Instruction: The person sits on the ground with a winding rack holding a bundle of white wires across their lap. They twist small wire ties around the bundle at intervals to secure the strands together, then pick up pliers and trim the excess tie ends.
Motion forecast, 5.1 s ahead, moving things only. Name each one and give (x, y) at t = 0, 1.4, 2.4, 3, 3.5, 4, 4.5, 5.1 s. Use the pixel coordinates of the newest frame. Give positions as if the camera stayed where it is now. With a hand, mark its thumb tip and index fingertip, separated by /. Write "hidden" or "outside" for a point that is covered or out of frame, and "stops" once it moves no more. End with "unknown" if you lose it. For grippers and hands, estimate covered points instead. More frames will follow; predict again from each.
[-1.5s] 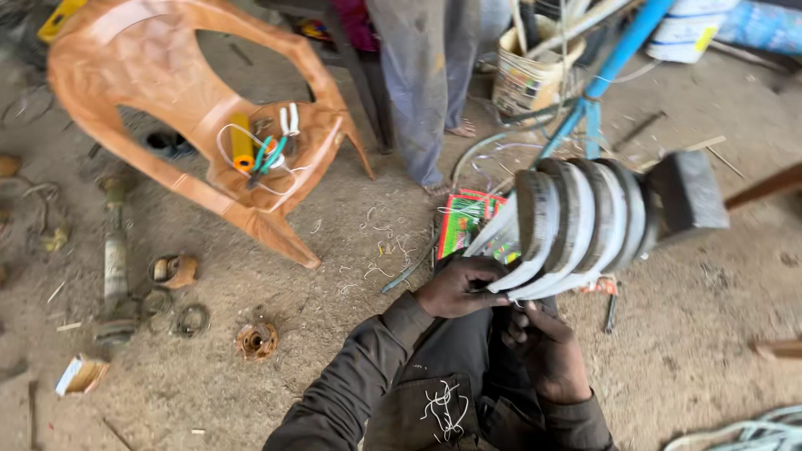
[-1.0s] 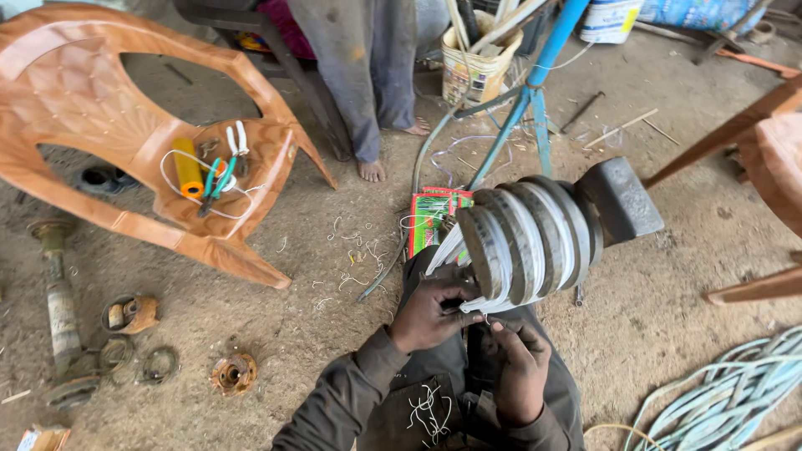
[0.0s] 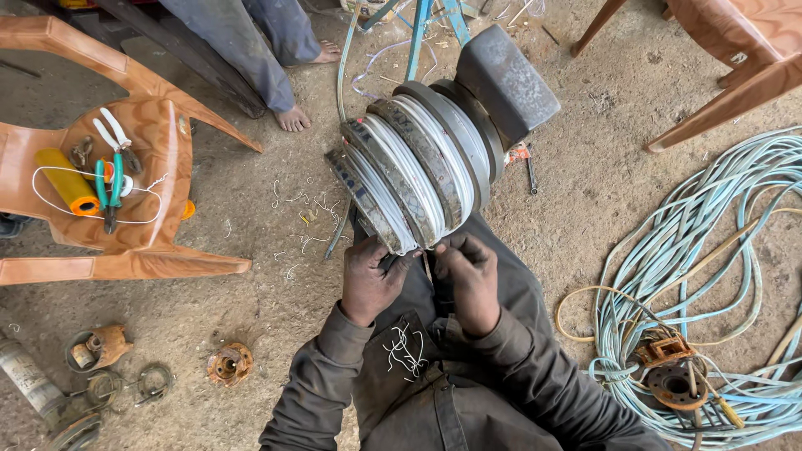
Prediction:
metal winding rack with white wire coils: (432, 157) (428, 161) (439, 161) (432, 143) (468, 167) (471, 167) (447, 167) (424, 164)
short white wire tie: hidden hidden hidden hidden hidden (422, 348) (436, 304) (452, 250)
left hand: (418, 250)/(413, 235) (414, 258)/(411, 245) (421, 258)/(418, 245) (403, 253)/(405, 228) (396, 240)/(399, 223) (399, 247)/(399, 226) (406, 246)/(407, 232) (411, 265)/(410, 225)
right hand: (442, 252)/(435, 253) (429, 259)/(433, 263) (426, 266)/(432, 266) (434, 278)/(428, 268) (426, 356)/(411, 340) (444, 349)/(431, 336) (442, 367)/(431, 356) (469, 261)/(473, 246)

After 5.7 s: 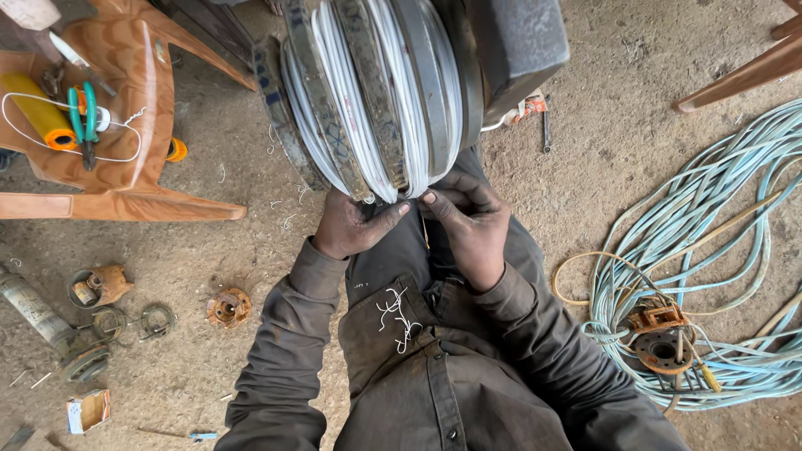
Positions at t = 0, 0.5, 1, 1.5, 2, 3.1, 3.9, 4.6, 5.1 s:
metal winding rack with white wire coils: (395, 94) (371, 96) (355, 93) (354, 97) (362, 102) (354, 127) (356, 127) (405, 113) (359, 129)
left hand: (402, 209)/(397, 174) (397, 219)/(389, 185) (392, 215)/(389, 184) (387, 210)/(390, 177) (400, 208)/(401, 181) (416, 209)/(410, 194) (409, 210)/(406, 191) (423, 199)/(415, 180) (409, 204)/(402, 184)
right hand: (431, 196)/(436, 176) (437, 193)/(430, 192) (429, 189)/(425, 185) (427, 187)/(424, 189) (427, 186)/(425, 188) (415, 212)/(414, 201) (422, 208)/(416, 201) (436, 193)/(429, 193) (423, 216)/(424, 206)

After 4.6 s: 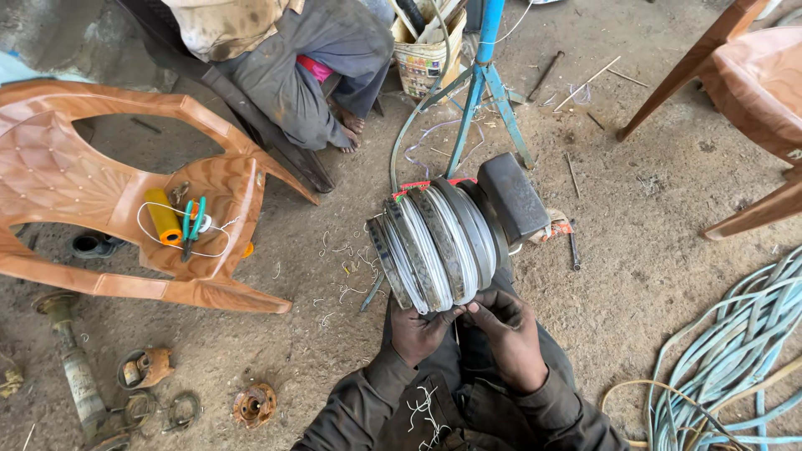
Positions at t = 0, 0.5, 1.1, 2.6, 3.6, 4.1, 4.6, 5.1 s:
metal winding rack with white wire coils: (449, 238) (411, 247) (428, 244) (427, 235) (439, 247) (479, 245) (469, 233) (414, 234)
short white wire tie: hidden hidden hidden hidden hidden hidden (442, 394) (472, 310)
left hand: (462, 308)/(455, 291) (449, 312)/(443, 294) (443, 329)/(440, 300) (448, 325)/(450, 304) (457, 327)/(467, 310) (462, 324)/(455, 294) (445, 324)/(443, 292) (436, 326)/(443, 302)
right hand: (473, 304)/(467, 304) (461, 323)/(463, 314) (461, 321)/(459, 313) (473, 317)/(456, 312) (473, 341)/(470, 329) (450, 411)/(435, 398) (464, 403)/(461, 392) (478, 331)/(483, 320)

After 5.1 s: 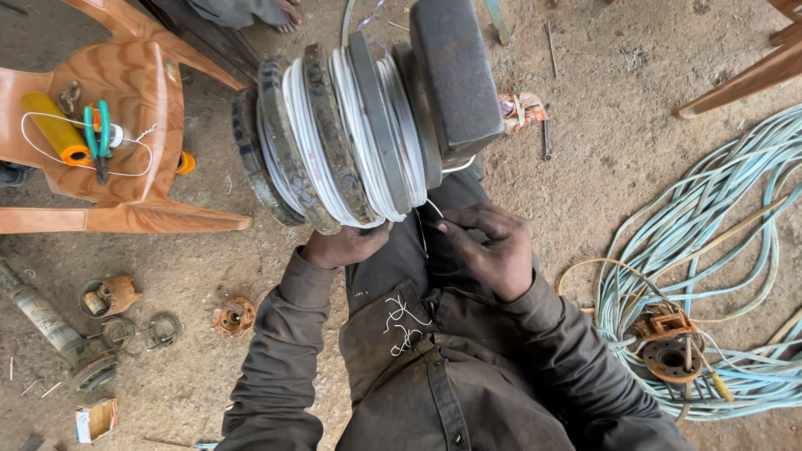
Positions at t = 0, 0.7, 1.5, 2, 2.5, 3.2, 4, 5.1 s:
metal winding rack with white wire coils: (363, 125) (289, 170) (295, 196) (288, 203) (301, 207) (305, 232) (320, 200) (357, 189)
left hand: (397, 228)/(403, 202) (389, 230)/(399, 209) (406, 240)/(406, 211) (378, 226)/(374, 197) (369, 220)/(363, 193) (351, 211)/(349, 195) (406, 226)/(407, 204) (407, 215)/(419, 197)
right hand: (442, 230)/(447, 218) (434, 211)/(415, 192) (422, 216)/(419, 207) (421, 217)/(419, 206) (416, 230)/(410, 228) (416, 234)/(422, 221) (417, 210)/(413, 202) (431, 221)/(432, 216)

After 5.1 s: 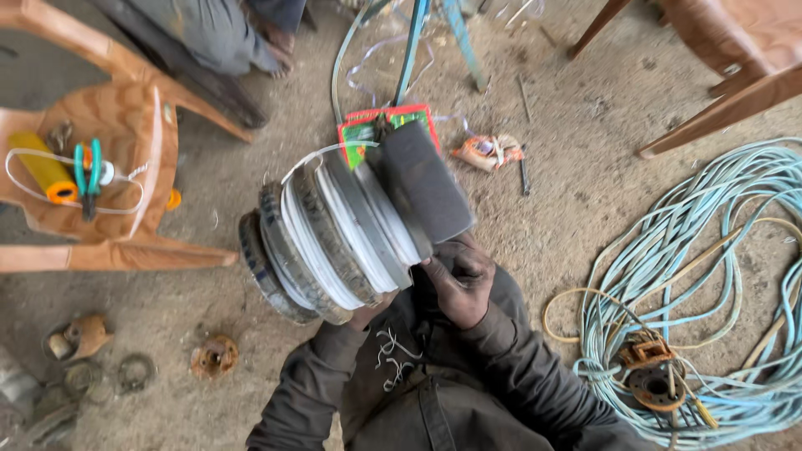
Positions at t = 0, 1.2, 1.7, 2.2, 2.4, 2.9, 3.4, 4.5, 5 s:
metal winding rack with white wire coils: (353, 228) (364, 240) (374, 240) (392, 207) (416, 164) (439, 145) (429, 139) (455, 148) (459, 101)
short white wire tie: hidden hidden hidden hidden hidden hidden (390, 331) (420, 267) (469, 211)
left hand: (401, 251)/(413, 235) (390, 283)/(384, 255) (389, 277)/(383, 252) (398, 280)/(382, 257) (403, 255)/(387, 236) (387, 248)/(377, 226) (367, 246)/(360, 222) (404, 221)/(367, 167) (398, 148)/(407, 129)
right hand: (424, 258)/(426, 252) (420, 287)/(419, 280) (421, 274)/(418, 259) (449, 248)/(458, 236) (434, 250)/(447, 224) (394, 353)/(394, 330) (402, 336)/(393, 319) (425, 269)/(422, 260) (560, 91)/(542, 87)

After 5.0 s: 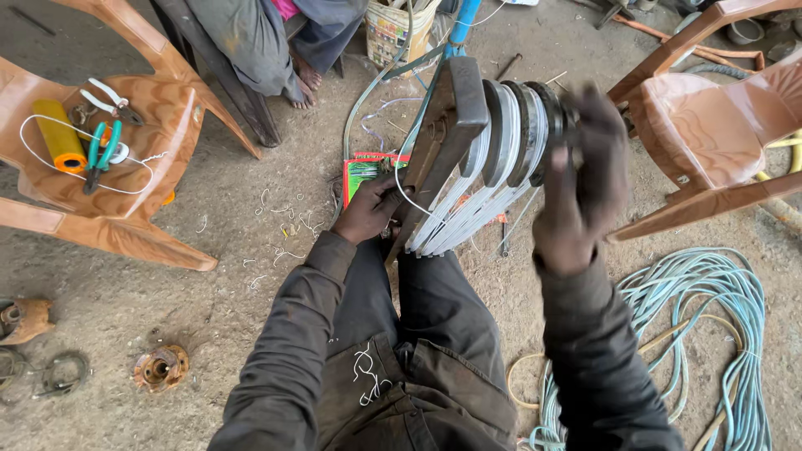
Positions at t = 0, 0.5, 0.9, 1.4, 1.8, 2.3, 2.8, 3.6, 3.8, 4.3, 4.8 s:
metal winding rack with white wire coils: (476, 157) (469, 166) (449, 172) (415, 161) (445, 165) (464, 167) (469, 170) (498, 181) (501, 172) (474, 172) (474, 174)
short white wire tie: (479, 239) (577, 156) (551, 166) (497, 136) (512, 172) (539, 230) (478, 303) (461, 298) (466, 288) hidden hidden
left hand: (419, 184)/(429, 170) (390, 187)/(397, 193) (359, 195)/(367, 189) (358, 252)/(359, 252) (412, 276)/(411, 264) (407, 263)/(398, 250) (421, 247)/(406, 229) (412, 285)/(406, 269) (425, 290)/(411, 267) (429, 270)/(417, 250) (398, 246)/(399, 231)
right hand: (568, 155)/(555, 150) (572, 157)/(548, 125) (546, 158)/(532, 123) (497, 127)/(483, 91) (507, 166)/(498, 127) (533, 227)/(536, 175) (474, 300)/(465, 277) (461, 304)/(448, 298) (465, 295)/(458, 278) (494, 258)/(486, 246) (455, 267)/(437, 258)

